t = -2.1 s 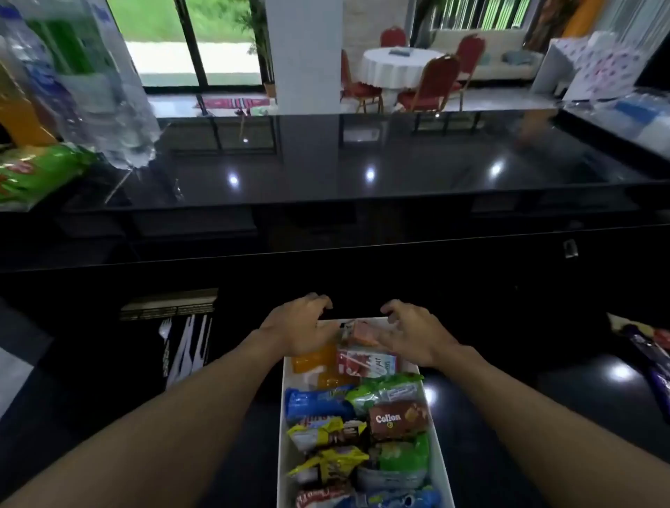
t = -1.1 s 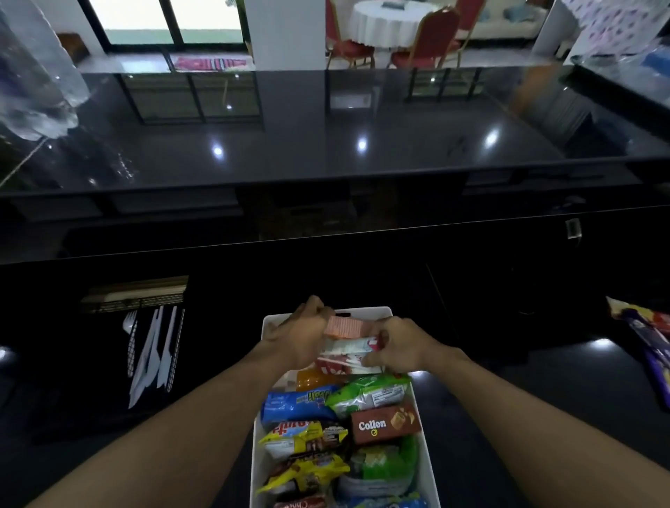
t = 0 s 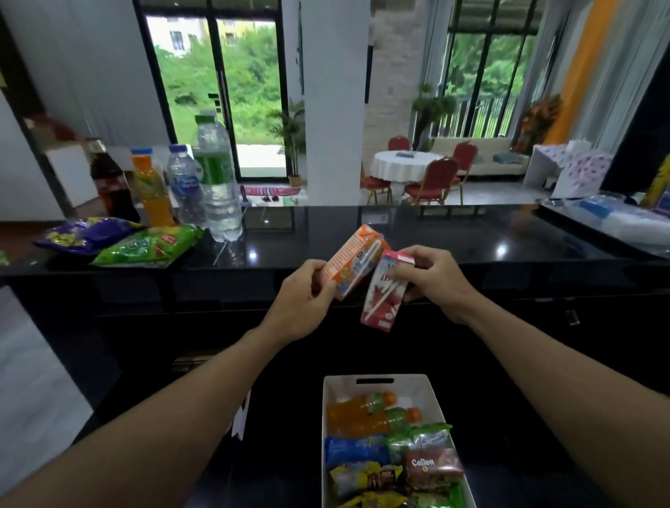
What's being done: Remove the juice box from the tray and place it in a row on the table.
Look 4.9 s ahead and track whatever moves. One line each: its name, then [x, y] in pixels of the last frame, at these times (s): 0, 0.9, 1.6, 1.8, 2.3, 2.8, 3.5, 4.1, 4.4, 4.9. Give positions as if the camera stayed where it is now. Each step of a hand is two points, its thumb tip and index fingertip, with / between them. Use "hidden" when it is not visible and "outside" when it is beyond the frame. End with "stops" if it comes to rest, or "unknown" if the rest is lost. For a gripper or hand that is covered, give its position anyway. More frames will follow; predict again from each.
orange juice box: [352, 261] [309, 218] [296, 206] [289, 201] [277, 191] stops
red and white juice box: [386, 290] [350, 220] [332, 205] [321, 199] [303, 189] stops
left hand: [334, 282]/[332, 269] [307, 243]/[294, 238] [301, 228]/[291, 217] [291, 222]/[284, 213] [277, 211]/[273, 201] [277, 212]/[274, 198] [291, 210]/[282, 202] [323, 217]/[306, 197] [331, 249]/[320, 244] [366, 339]/[360, 338]
right hand: [388, 271]/[391, 265] [342, 216]/[352, 209] [326, 225]/[334, 211] [317, 218]/[323, 208] [299, 205]/[304, 202] [300, 204]/[303, 202] [309, 203]/[318, 196] [342, 213]/[351, 199] [352, 238]/[360, 223] [373, 333]/[377, 329]

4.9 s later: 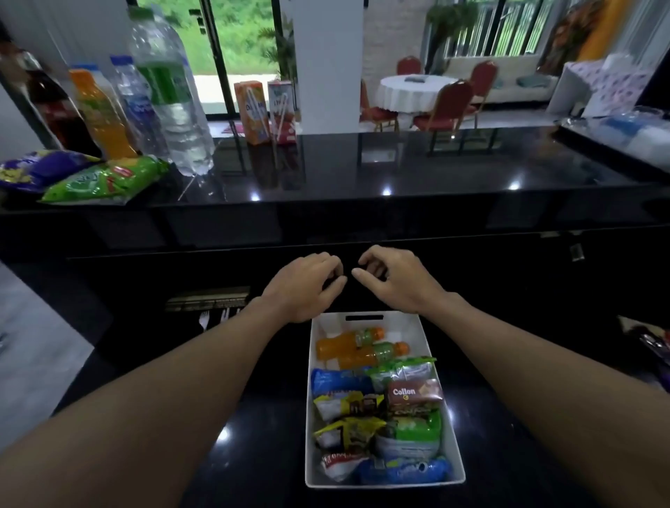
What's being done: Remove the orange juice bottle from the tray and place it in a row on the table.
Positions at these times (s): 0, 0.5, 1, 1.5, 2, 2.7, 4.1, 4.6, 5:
small orange juice bottle: [349, 341] [349, 341] [360, 342] [355, 329] [336, 292] [271, 157] [252, 126] [253, 114] [253, 107]
small orange juice bottle: [372, 355] [372, 355] [370, 361] [367, 348] [355, 322] [330, 174] [298, 127] [287, 113] [284, 108]
left hand: [346, 277]/[341, 276] [346, 340]/[346, 325] [339, 366]/[342, 330] [336, 352]/[337, 324] [328, 320]/[331, 293] [279, 189]/[268, 159] [270, 156]/[251, 147] [270, 142]/[256, 136] [269, 134]/[257, 131]
right hand: [354, 271]/[359, 266] [385, 336]/[390, 320] [389, 357]/[388, 341] [381, 349]/[389, 340] [360, 309]/[377, 316] [322, 128]/[321, 138] [288, 155]/[304, 134] [280, 139]/[294, 124] [278, 133]/[287, 122]

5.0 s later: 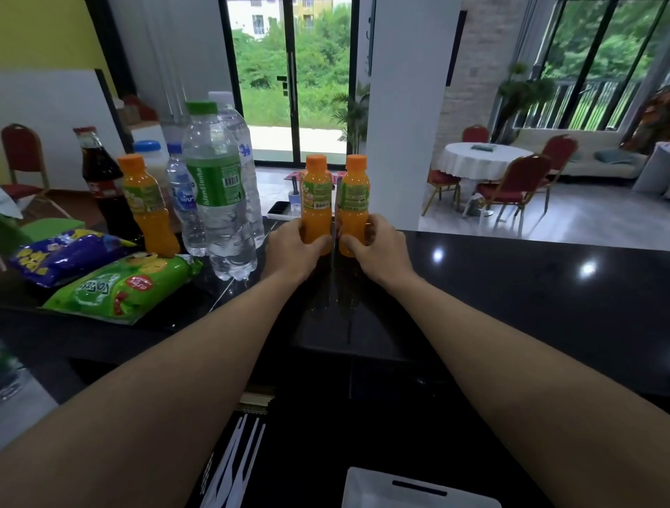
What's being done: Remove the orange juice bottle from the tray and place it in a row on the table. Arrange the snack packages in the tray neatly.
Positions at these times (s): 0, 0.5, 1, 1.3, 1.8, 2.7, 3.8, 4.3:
small orange juice bottle: [353, 205] [354, 203] [358, 202] [359, 203] [359, 203] [356, 220] stops
left hand: [331, 235]/[317, 227] [328, 242]/[306, 222] [329, 241]/[315, 223] [330, 240]/[314, 222] [331, 240]/[315, 220] [323, 264]/[309, 235] outside/[401, 494] outside
right hand: [341, 234]/[354, 221] [340, 241]/[357, 223] [348, 241]/[357, 226] [350, 243]/[358, 227] [350, 242]/[359, 230] [371, 270]/[397, 237] outside outside

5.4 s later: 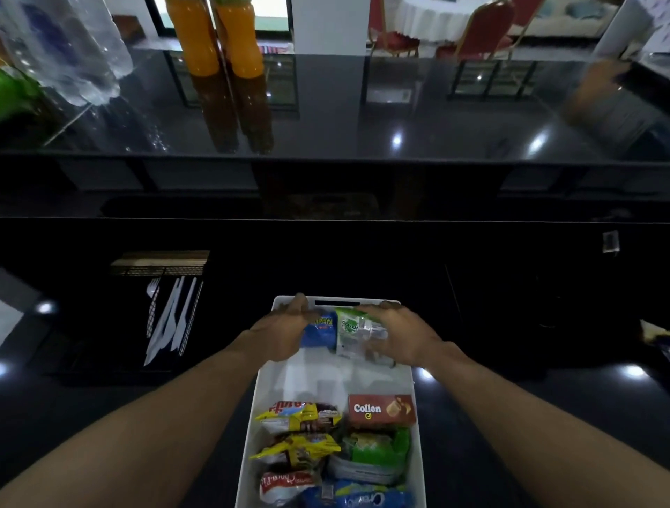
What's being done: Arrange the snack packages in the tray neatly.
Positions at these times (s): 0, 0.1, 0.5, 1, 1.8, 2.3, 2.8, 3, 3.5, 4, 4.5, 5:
blue snack pack with yellow lettering: [316, 329] [316, 324] [318, 318] [318, 318] [307, 313] stops
light green and silver snack bag: [362, 334] [363, 327] [363, 320] [361, 319] [369, 310] stops
yellow and brown snack packet: [299, 417] [299, 417] [299, 417] [299, 417] [299, 417] [304, 407] [314, 358] [317, 340] [319, 335] [317, 343] [314, 338] [314, 336]
brown Collon box: [380, 410] [380, 410] [380, 410] [380, 410] [380, 410] [374, 395] [371, 347] [369, 337] [368, 340] stops
left hand: [302, 327]/[325, 300] [303, 322]/[319, 297] [300, 322]/[319, 291] [300, 321]/[318, 289] [326, 372]/[319, 359] [306, 412]/[312, 390] [311, 362]/[324, 337] [301, 335]/[314, 310] [311, 334]/[319, 300] [303, 340]/[311, 308] [301, 337]/[309, 303] [299, 347]/[308, 312]
right hand: [364, 340]/[356, 299] [366, 329]/[359, 291] [370, 317]/[362, 281] [369, 323]/[360, 279] [342, 381]/[349, 358] [360, 412]/[358, 396] [361, 363]/[357, 329] [365, 347]/[357, 310] [370, 358]/[363, 313] [363, 366]/[362, 317] [365, 362]/[364, 316] [367, 366]/[366, 314]

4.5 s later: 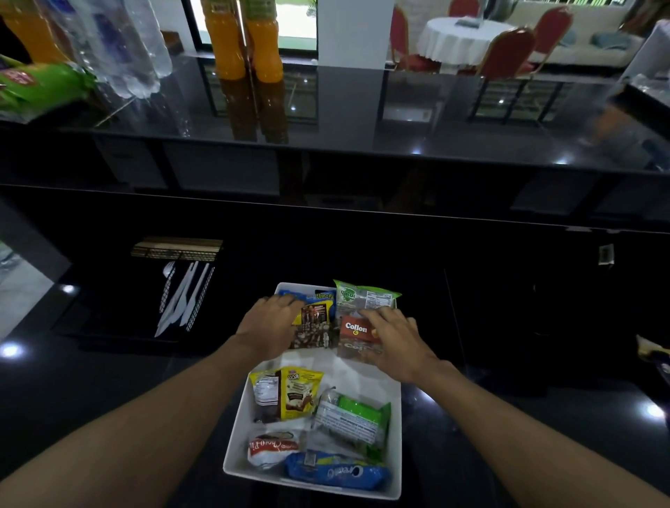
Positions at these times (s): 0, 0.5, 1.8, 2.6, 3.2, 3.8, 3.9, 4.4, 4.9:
yellow and brown snack packet: [285, 392] [285, 392] [295, 340] stops
bright green snack bag: [352, 420] [352, 420] [344, 359] [343, 360] [346, 369] stops
red and white Choco Pie packet: [274, 447] [274, 447] [274, 447] [274, 447] [274, 447] [275, 415] [277, 407] [285, 396] [289, 420]
blue Cream-O cookie pack: [336, 470] [336, 470] [336, 470] [336, 470] [336, 470] [323, 432] [325, 423] [329, 407] [332, 398]
left hand: [298, 318]/[309, 288] [295, 326]/[307, 295] [287, 336]/[304, 312] [287, 346]/[310, 311] [290, 377]/[299, 361] [286, 433]/[300, 384] [285, 423]/[302, 381] [287, 396]/[300, 376] [293, 440]/[299, 389]
right hand: [356, 347]/[358, 304] [357, 349]/[360, 301] [360, 373]/[353, 349] [354, 373]/[355, 344] [352, 391]/[348, 374] [339, 442]/[342, 402] [344, 438]/[345, 402] [348, 428]/[356, 396] [356, 413]/[351, 385]

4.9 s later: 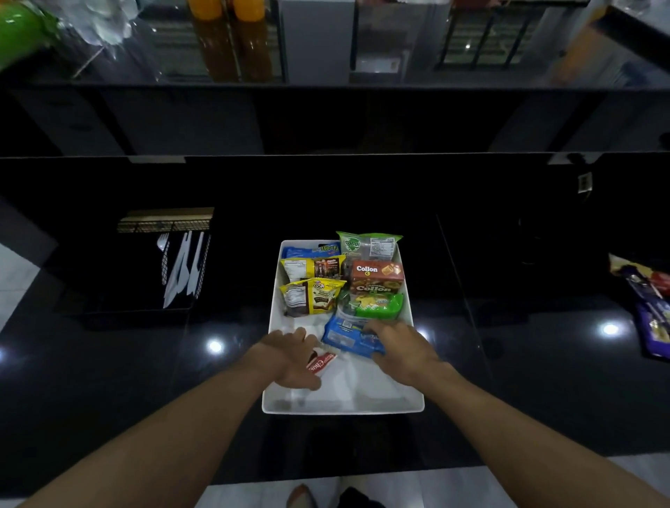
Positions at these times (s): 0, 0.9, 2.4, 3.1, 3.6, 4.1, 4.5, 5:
red and white Choco Pie packet: [317, 361] [306, 360] [310, 325] [305, 325] stops
left hand: [320, 380]/[317, 338] [293, 354]/[315, 351] [297, 325]/[316, 296] [292, 324]/[310, 291] [290, 322]/[311, 274] [301, 315]/[313, 267] [296, 278]/[290, 233] [235, 216]/[220, 162]
right hand: [374, 349]/[366, 326] [376, 339]/[368, 324] [370, 336]/[366, 321] [371, 336]/[379, 285] [369, 329]/[381, 266] [362, 323]/[381, 260] [342, 288]/[367, 233] [278, 227]/[306, 166]

